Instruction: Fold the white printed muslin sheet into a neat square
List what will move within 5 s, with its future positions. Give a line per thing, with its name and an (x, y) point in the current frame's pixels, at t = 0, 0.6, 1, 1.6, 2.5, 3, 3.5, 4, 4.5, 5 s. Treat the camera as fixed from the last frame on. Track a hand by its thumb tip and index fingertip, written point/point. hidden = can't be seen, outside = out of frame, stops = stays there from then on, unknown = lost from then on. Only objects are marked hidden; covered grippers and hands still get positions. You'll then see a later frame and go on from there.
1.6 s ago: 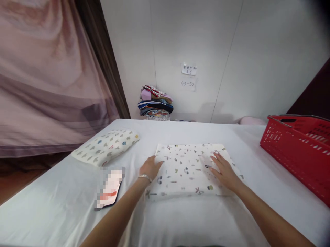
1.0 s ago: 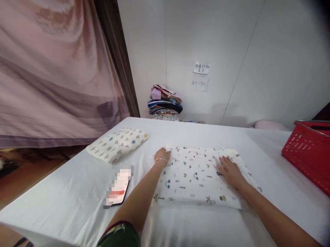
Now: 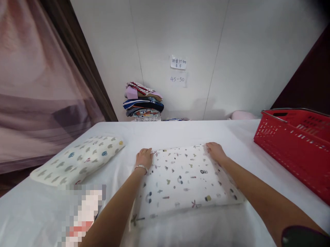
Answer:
left hand: (152, 154)/(152, 150) (153, 151)/(151, 153) (153, 151)/(151, 154) (162, 157)/(160, 149) (160, 166)/(155, 157) (190, 225)/(186, 198) (194, 231)/(188, 201) (140, 230)/(135, 214) (130, 223)/(132, 213) (157, 178)/(150, 168)
right hand: (209, 149)/(205, 145) (208, 145)/(206, 144) (209, 142)/(207, 144) (195, 154)/(192, 148) (210, 159)/(210, 151) (236, 177)/(238, 171) (210, 220)/(202, 196) (199, 220)/(192, 195) (192, 226)/(184, 203) (197, 214)/(190, 193)

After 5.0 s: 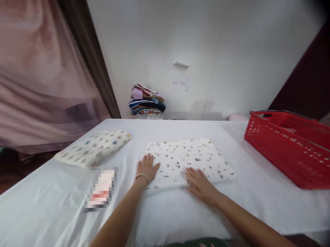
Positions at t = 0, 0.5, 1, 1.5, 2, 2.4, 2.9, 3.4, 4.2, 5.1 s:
white printed muslin sheet: (185, 163) (185, 163) (185, 163) (185, 163) (185, 160) (187, 162) (188, 160) (184, 160) (162, 165) (163, 167)
right hand: (191, 186)/(186, 172) (212, 167)/(212, 160) (202, 148)/(205, 143) (214, 153)/(217, 147) (220, 160)/(223, 157) (221, 160)/(219, 163) (225, 156)/(219, 159) (205, 140)/(199, 137) (155, 171)/(152, 168) (155, 147)/(152, 143)

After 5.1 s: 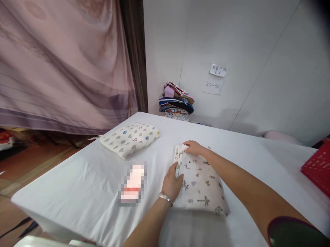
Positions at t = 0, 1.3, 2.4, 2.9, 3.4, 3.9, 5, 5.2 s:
white printed muslin sheet: (197, 180) (199, 181) (199, 181) (199, 180) (201, 181) (199, 181) (194, 176) (193, 174)
left hand: (180, 176)/(177, 163) (181, 178)/(181, 165) (180, 180)/(183, 164) (180, 179)/(178, 162) (180, 177)/(176, 162) (177, 176)/(173, 162) (181, 150)/(174, 150) (184, 150)/(175, 146)
right hand: (186, 151)/(182, 146) (190, 152)/(184, 154) (198, 151)/(193, 150) (190, 148)/(183, 148) (183, 152)/(179, 147) (184, 148)/(182, 146) (197, 181)/(193, 171) (198, 190)/(194, 179)

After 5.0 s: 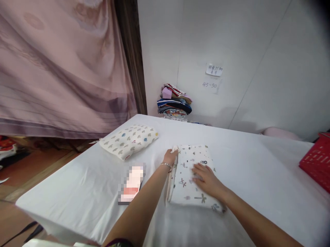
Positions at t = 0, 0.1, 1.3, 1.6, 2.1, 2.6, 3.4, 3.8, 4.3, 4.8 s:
left hand: (179, 150)/(173, 150) (182, 149)/(174, 146) (179, 181)/(172, 168) (178, 181)/(171, 169) (177, 186)/(173, 173) (181, 166)/(177, 169) (180, 155)/(176, 157) (177, 153)/(175, 155) (187, 157)/(182, 149) (183, 159)/(179, 151)
right hand: (195, 179)/(191, 170) (196, 188)/(191, 178) (223, 205)/(218, 184) (225, 207)/(219, 183) (229, 212)/(217, 192) (226, 211)/(219, 192) (222, 196)/(212, 181) (197, 182)/(195, 170) (194, 156)/(197, 147) (203, 160)/(205, 152)

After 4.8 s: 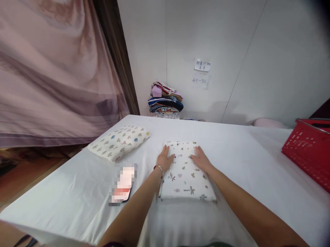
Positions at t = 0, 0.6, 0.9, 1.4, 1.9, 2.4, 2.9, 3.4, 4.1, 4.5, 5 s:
white printed muslin sheet: (185, 172) (186, 169) (193, 169) (224, 128) (192, 165) (192, 169) (194, 171) (192, 174) (192, 174) (192, 174) (195, 177)
left hand: (173, 156)/(170, 148) (167, 177)/(161, 166) (171, 178)/(165, 167) (183, 174)/(181, 171) (165, 167)/(161, 163) (168, 154)/(163, 152) (167, 154)/(164, 156) (183, 158)/(178, 149) (183, 161)/(176, 152) (182, 162)/(176, 153) (172, 175)/(163, 167)
right hand: (192, 155)/(195, 148) (202, 170)/(193, 175) (209, 164)/(201, 164) (215, 123)/(214, 119) (195, 197)/(184, 178) (226, 176)/(223, 169) (214, 188)/(211, 178) (212, 177)/(207, 167) (188, 155)/(188, 144) (189, 156)/(189, 147) (212, 168)/(216, 167)

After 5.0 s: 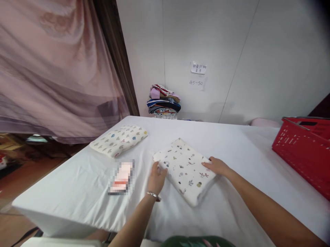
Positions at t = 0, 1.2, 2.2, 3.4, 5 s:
white printed muslin sheet: (186, 170) (177, 167) (176, 169) (175, 170) (172, 173)
left hand: (166, 169)/(158, 162) (159, 156)/(157, 156) (187, 176)/(187, 175) (151, 198)/(158, 184) (152, 173)/(150, 164)
right hand: (203, 163)/(208, 163) (203, 178)/(200, 168) (202, 185)/(203, 173) (200, 189)/(200, 174) unknown

